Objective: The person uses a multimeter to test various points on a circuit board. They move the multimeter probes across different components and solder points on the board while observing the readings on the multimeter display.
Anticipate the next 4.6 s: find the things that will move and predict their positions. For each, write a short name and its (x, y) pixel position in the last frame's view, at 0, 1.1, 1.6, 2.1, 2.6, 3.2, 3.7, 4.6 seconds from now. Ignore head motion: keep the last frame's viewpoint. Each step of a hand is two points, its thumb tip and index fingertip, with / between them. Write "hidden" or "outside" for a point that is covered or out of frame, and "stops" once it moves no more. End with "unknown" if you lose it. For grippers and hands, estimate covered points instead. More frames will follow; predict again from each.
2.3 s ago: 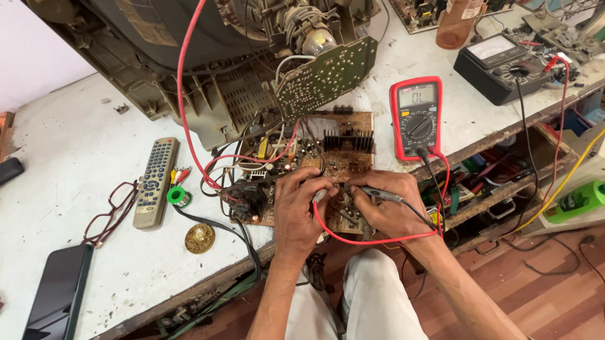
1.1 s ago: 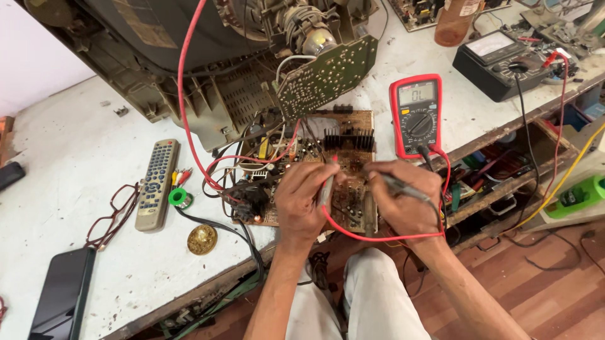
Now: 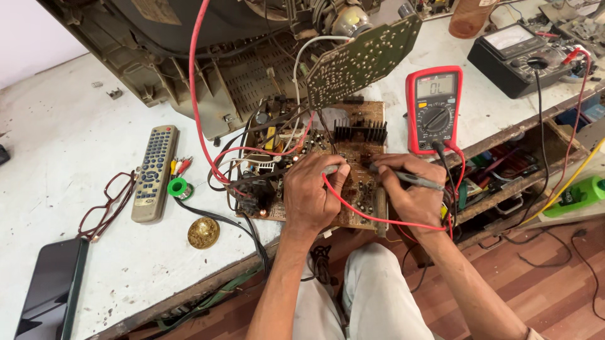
grey multimeter probe with red lead: (331, 169) (334, 166) (336, 170) (336, 168) (336, 169) (339, 171) (337, 171) (347, 167)
grey multimeter probe with black lead: (402, 176) (400, 176) (405, 179) (407, 178) (411, 176) (407, 176) (404, 174) (412, 164)
left hand: (347, 165)/(340, 162) (349, 162)/(341, 158) (353, 164)/(345, 160) (353, 165)/(346, 159) (352, 164)/(345, 159) (356, 166)/(348, 161) (355, 167)/(348, 162) (346, 168)/(356, 162)

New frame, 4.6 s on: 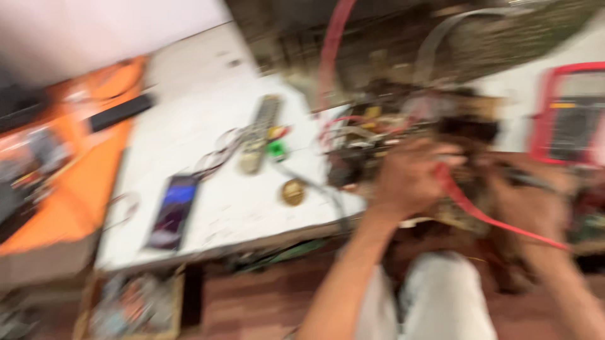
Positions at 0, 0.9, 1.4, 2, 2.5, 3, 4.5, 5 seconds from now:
grey multimeter probe with black lead: (525, 178) (506, 169) (509, 168) (503, 165) (516, 180) (524, 181) stops
left hand: (444, 164)/(457, 161) (453, 161)/(447, 154) (455, 160)/(449, 153) (455, 160)/(447, 154) (449, 163)/(446, 158) (455, 160)/(449, 152) (464, 161)/(458, 155) (465, 161)/(459, 152)
right hand: (488, 179)/(479, 169) (485, 160)/(484, 162) (486, 158)/(482, 163) (486, 159)/(483, 163) (481, 171)/(485, 169) (491, 167)/(490, 160) stops

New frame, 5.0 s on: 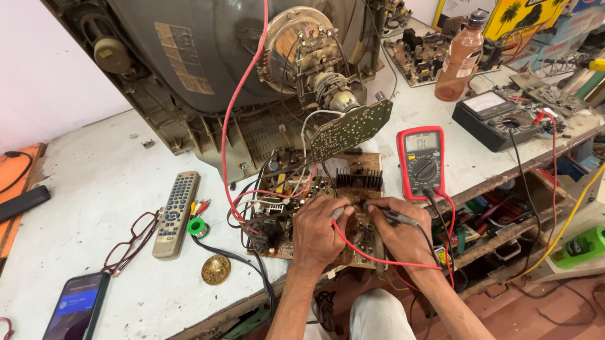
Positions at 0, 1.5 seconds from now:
grey multimeter probe with black lead: (394, 216) (379, 191)
right hand: (372, 208)/(372, 201) (389, 187)/(378, 184)

